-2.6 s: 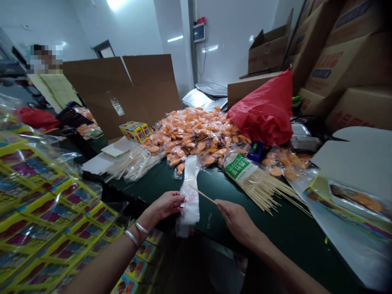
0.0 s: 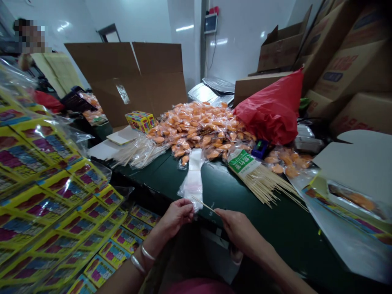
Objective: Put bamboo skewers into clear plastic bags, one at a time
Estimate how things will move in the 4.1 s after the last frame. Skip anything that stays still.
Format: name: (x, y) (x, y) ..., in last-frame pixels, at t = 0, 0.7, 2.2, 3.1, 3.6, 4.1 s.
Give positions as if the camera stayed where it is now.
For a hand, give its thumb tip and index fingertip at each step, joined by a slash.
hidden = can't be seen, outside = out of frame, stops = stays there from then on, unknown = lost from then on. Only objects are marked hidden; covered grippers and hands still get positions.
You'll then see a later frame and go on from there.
small bunch of bamboo skewers: (211, 210) (211, 214) (230, 190) (249, 219) (260, 216) hidden
narrow clear plastic bag: (191, 202) (193, 208) (230, 190) (249, 211) (259, 211) hidden
left hand: (196, 206)/(193, 206) (196, 212)/(195, 203) (238, 212)/(245, 216) (254, 169)/(256, 170) (262, 190)/(268, 193) unknown
right hand: (223, 219)/(213, 219) (235, 224)/(224, 222) (252, 168)/(244, 166) (258, 190)/(251, 194) (268, 195)/(254, 189) (265, 196)/(256, 192)

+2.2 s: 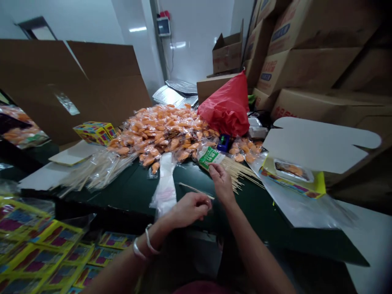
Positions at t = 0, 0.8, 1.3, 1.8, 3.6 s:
small bunch of bamboo skewers: (197, 191) (206, 218) (218, 210) hidden (204, 214)
narrow clear plastic bag: (197, 191) (207, 209) (218, 206) hidden (203, 211)
left hand: (206, 210)/(212, 212) (206, 169)/(207, 169) (216, 186)/(222, 187) unknown
right hand: (211, 166)/(206, 164) (211, 188)/(208, 192) (223, 188)/(211, 186) (221, 190)/(214, 189) (208, 191)/(205, 197)

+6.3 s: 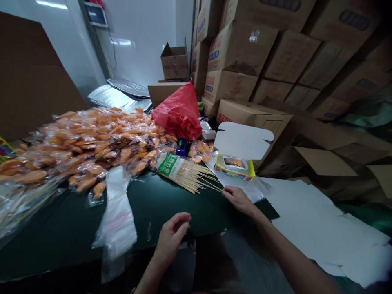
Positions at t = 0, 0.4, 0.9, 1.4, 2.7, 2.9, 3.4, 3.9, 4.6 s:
small bunch of bamboo skewers: (211, 185) (213, 197) (195, 212) (166, 212) (161, 211) (161, 211) (146, 218) (131, 231) (140, 223)
narrow clear plastic bag: hidden hidden hidden hidden (115, 219) (113, 217) (109, 225) (103, 231) (108, 241)
left hand: (189, 221)/(190, 215) (201, 193)/(196, 185) (193, 200)/(197, 207) (147, 223)/(152, 218) (99, 216)/(96, 221) (100, 224)/(93, 222) (92, 239)/(90, 247) (81, 242)/(84, 242) (96, 246)/(92, 240)
right hand: (223, 191)/(223, 197) (225, 208)/(226, 217) (204, 223)/(201, 228) (164, 207)/(164, 214) (158, 211)/(157, 220) (157, 208)/(156, 220) (145, 219)/(143, 229) (130, 230)/(132, 243) (127, 227)/(125, 232)

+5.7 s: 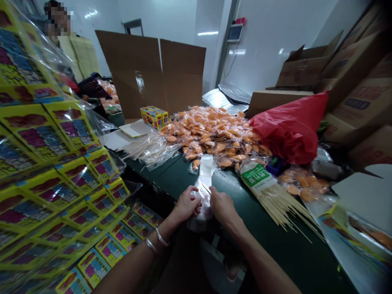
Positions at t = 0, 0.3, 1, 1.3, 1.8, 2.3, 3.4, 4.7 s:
small bunch of bamboo skewers: (214, 197) (213, 197) (209, 199) (214, 194) (207, 200) (212, 198) (209, 203) (211, 211)
narrow clear plastic bag: (203, 197) (201, 196) (199, 195) (200, 194) (196, 200) (203, 196) (199, 202) (200, 209)
left hand: (200, 200)/(199, 192) (191, 194)/(193, 195) (195, 188)/(191, 185) (193, 196)/(188, 192) (191, 197)/(190, 197) (200, 197)/(193, 200) (195, 194)/(188, 194) (200, 216)/(196, 215)

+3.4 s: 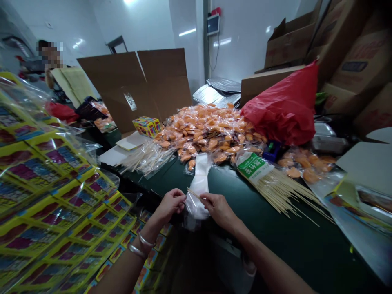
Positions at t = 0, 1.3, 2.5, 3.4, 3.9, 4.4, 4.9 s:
small bunch of bamboo skewers: (203, 203) (208, 211) (222, 237) (228, 216) (247, 231) (282, 258) (277, 284)
narrow clear plastic bag: (194, 203) (196, 210) (198, 209) (227, 214) (267, 228) (278, 245) (274, 277)
left hand: (188, 197)/(183, 197) (195, 217)/(193, 217) (205, 222)/(207, 222) (232, 241)/(236, 251) (250, 222)/(248, 221) (252, 188)/(254, 194) (261, 221)/(261, 227)
right hand: (202, 200)/(199, 206) (203, 206)/(203, 215) (204, 209)/(206, 210) (237, 227)/(236, 226) (285, 213)/(245, 203) (269, 214)/(261, 217) (272, 231)/(260, 238)

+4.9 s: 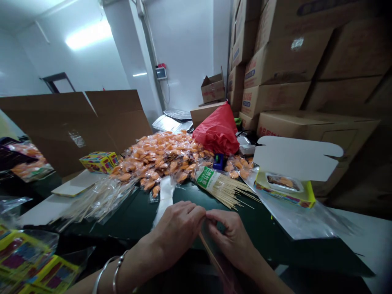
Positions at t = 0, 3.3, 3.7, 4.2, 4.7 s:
small bunch of bamboo skewers: hidden (228, 192) (241, 193) (241, 226) (208, 236)
right hand: (208, 221)/(202, 231) (228, 193)/(230, 196) (251, 199)/(252, 206) (247, 231)/(250, 248) (209, 239)/(216, 254)

